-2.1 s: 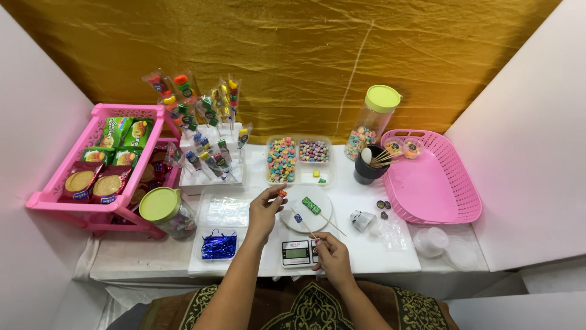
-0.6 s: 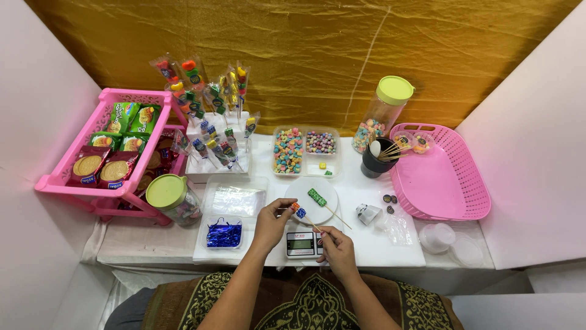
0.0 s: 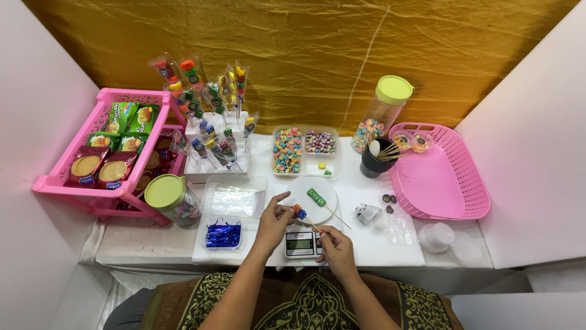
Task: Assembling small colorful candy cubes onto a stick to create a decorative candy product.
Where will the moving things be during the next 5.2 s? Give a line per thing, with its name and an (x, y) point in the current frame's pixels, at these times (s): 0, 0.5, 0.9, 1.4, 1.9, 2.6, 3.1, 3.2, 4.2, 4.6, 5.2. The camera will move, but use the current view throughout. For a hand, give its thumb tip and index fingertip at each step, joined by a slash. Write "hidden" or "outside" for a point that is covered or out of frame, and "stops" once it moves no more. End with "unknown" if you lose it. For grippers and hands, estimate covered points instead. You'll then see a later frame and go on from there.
green candy cube: (327, 172) (327, 172) (327, 172) (327, 172) (327, 172) (327, 172) (327, 172) (327, 172) (331, 169) (292, 174) (285, 203)
left hand: (293, 209)/(290, 193) (298, 209)/(291, 196) (296, 207)/(294, 198) (303, 213)/(300, 201) (296, 210)/(295, 196) (301, 215)/(297, 198) (291, 175)/(296, 180) (311, 167)/(316, 168) (327, 172)/(330, 167) (292, 179)/(292, 173) (282, 206)/(281, 196)

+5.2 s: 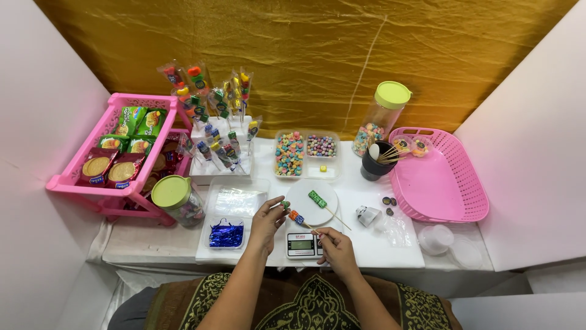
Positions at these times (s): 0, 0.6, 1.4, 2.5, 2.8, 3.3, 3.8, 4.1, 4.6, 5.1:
wooden skewer with blue candy cube: (308, 225) (307, 225) (308, 223) (313, 218) (312, 219) (315, 215) stops
orange candy cube: (293, 215) (292, 214) (295, 213) (302, 209) (302, 209) (307, 203) stops
green candy cube: (286, 204) (285, 205) (290, 208) (297, 204) (297, 203) (303, 197) stops
left hand: (283, 207)/(282, 198) (283, 207)/(280, 204) (291, 209)/(286, 208) (293, 222)/(293, 211) (299, 227)/(299, 226) (287, 221)/(297, 217) (253, 207)/(259, 199) (266, 213)/(258, 193) (267, 212)/(261, 182) (250, 200)/(245, 183)
right hand: (321, 235)/(312, 232) (320, 235)/(311, 231) (321, 232)/(311, 231) (323, 227)/(315, 227) (325, 236)/(322, 227) (327, 231)/(326, 222) (320, 236)/(315, 228) stops

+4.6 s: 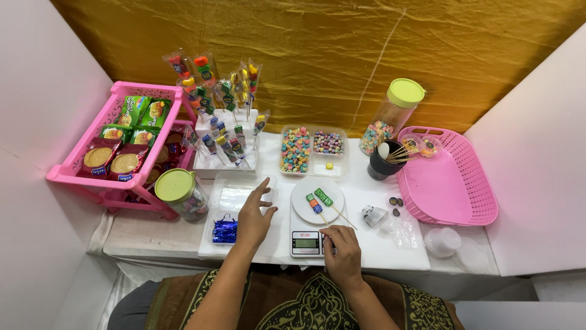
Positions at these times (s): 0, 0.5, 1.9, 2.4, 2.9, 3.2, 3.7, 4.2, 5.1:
clear plastic wrapper bag: (251, 195) (253, 198) (315, 209) (305, 235) (295, 232) (294, 234) (289, 232) (290, 232) (297, 227)
left hand: (273, 210)/(268, 179) (257, 198)/(252, 180) (295, 238)/(298, 221) (303, 226)/(301, 223) (303, 230)/(302, 227) (299, 230)/(300, 224) (293, 226)/(292, 223) (294, 228)/(292, 226) (287, 226)/(285, 216)
right hand: (328, 237)/(321, 230) (329, 237)/(323, 230) (337, 230)/(336, 232) (324, 239)/(322, 228) (328, 235)/(324, 237) (330, 234)/(324, 235) (327, 236)/(326, 231) (318, 242)/(313, 231) (319, 240)/(308, 238)

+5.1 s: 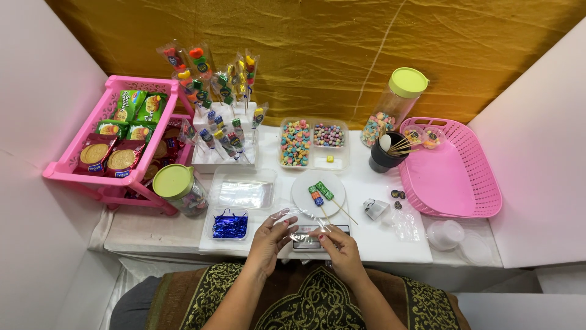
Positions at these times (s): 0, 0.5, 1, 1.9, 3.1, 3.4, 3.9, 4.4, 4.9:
wooden skewer with blue candy cube: (323, 209) (323, 209) (323, 209) (323, 209) (324, 214) (322, 215) (316, 219) stops
orange candy cube: (316, 195) (316, 195) (316, 195) (316, 195) (311, 203) (308, 205) (301, 210) (302, 208) (299, 212)
green candy cube: (312, 190) (312, 190) (312, 190) (312, 190) (305, 199) (302, 202) (293, 207) (296, 205) (291, 209)
clear plastic wrapper bag: (299, 223) (291, 223) (315, 231) (303, 226) (271, 213) (270, 210) (269, 210) (269, 208) (276, 213)
left hand: (288, 222)/(286, 212) (281, 218)/(279, 209) (295, 233)/(299, 238) (289, 223)/(295, 206) (264, 208)/(260, 208) (259, 207)/(254, 207) (260, 208)/(255, 209) (255, 208)/(250, 209) (265, 209)/(261, 210)
right hand: (320, 236)/(309, 233) (322, 234)/(311, 232) (326, 233)/(315, 229) (321, 238)/(311, 239) (340, 228)/(337, 228) (341, 228)/(337, 226) (335, 230)/(332, 227) stops

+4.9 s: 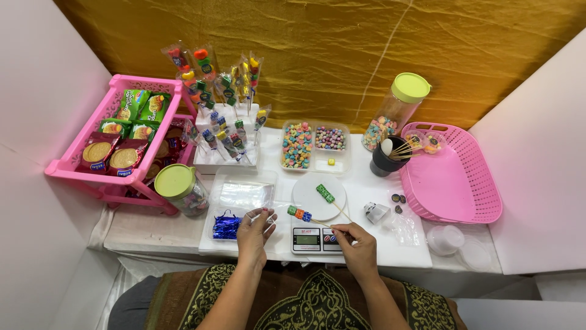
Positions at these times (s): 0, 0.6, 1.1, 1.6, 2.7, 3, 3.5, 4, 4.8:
wooden skewer with blue candy cube: (316, 221) (307, 224) (305, 225) (303, 227) (305, 228) (306, 227) (306, 227) (319, 218) (319, 219)
orange candy cube: (299, 214) (288, 217) (284, 219) (282, 223) (285, 223) (285, 224) (289, 222) (304, 208) (303, 210)
green candy cube: (292, 211) (281, 214) (276, 217) (275, 220) (278, 220) (278, 221) (281, 221) (298, 205) (297, 205)
clear plastic wrapper bag: (277, 215) (295, 219) (291, 221) (291, 225) (293, 226) (293, 226) (295, 224) (312, 211) (312, 213)
left hand: (265, 210)/(261, 211) (292, 224)/(288, 220) (291, 225)/(290, 222) (294, 226)/(295, 219) (296, 229)/(296, 218) (298, 230)/(296, 222) (298, 231)/(291, 214) (233, 231)/(230, 221) (231, 221)/(237, 214)
right hand: (335, 232)/(331, 227) (330, 234)/(329, 230) (329, 235)/(325, 232) (327, 236)/(323, 232) (328, 234)/(335, 225) (331, 234)/(336, 226) (332, 232)/(338, 227) (341, 228)/(342, 222) (347, 229)/(344, 223)

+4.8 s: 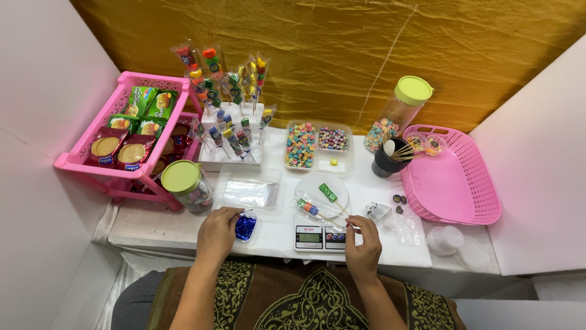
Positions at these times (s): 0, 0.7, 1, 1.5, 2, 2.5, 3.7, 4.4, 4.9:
wooden skewer with blue candy cube: (322, 216) (323, 217) (323, 217) (323, 217) (323, 217) (323, 217) (321, 217) (316, 218) (303, 220)
orange candy cube: (307, 207) (308, 207) (308, 207) (308, 207) (308, 207) (308, 208) (308, 207) (300, 207) (283, 213)
green candy cube: (301, 203) (302, 203) (302, 203) (302, 203) (302, 203) (301, 203) (301, 203) (294, 202) (276, 210)
clear plastic wrapper bag: (316, 211) (317, 211) (317, 211) (317, 211) (317, 211) (318, 211) (316, 212) (308, 211) (291, 216)
blue twist tie: (244, 215) (311, 229) (317, 240) (321, 243) (326, 241) (311, 242) stops
left hand: (236, 217)/(242, 210) (302, 239)/(316, 241) (317, 246)/(323, 254) (320, 247)/(325, 247) (323, 250)/(327, 252) (308, 248)/(318, 249) (295, 229)/(302, 220) (303, 230)/(296, 211) (293, 219)/(294, 210)
right hand: (351, 227)/(347, 221) (323, 238)/(319, 228) (319, 240)/(316, 241) (324, 235)/(324, 237) (333, 231)/(333, 231) (357, 224)/(354, 222) (340, 232)/(341, 230) (336, 232)/(338, 230) (332, 235)/(332, 229)

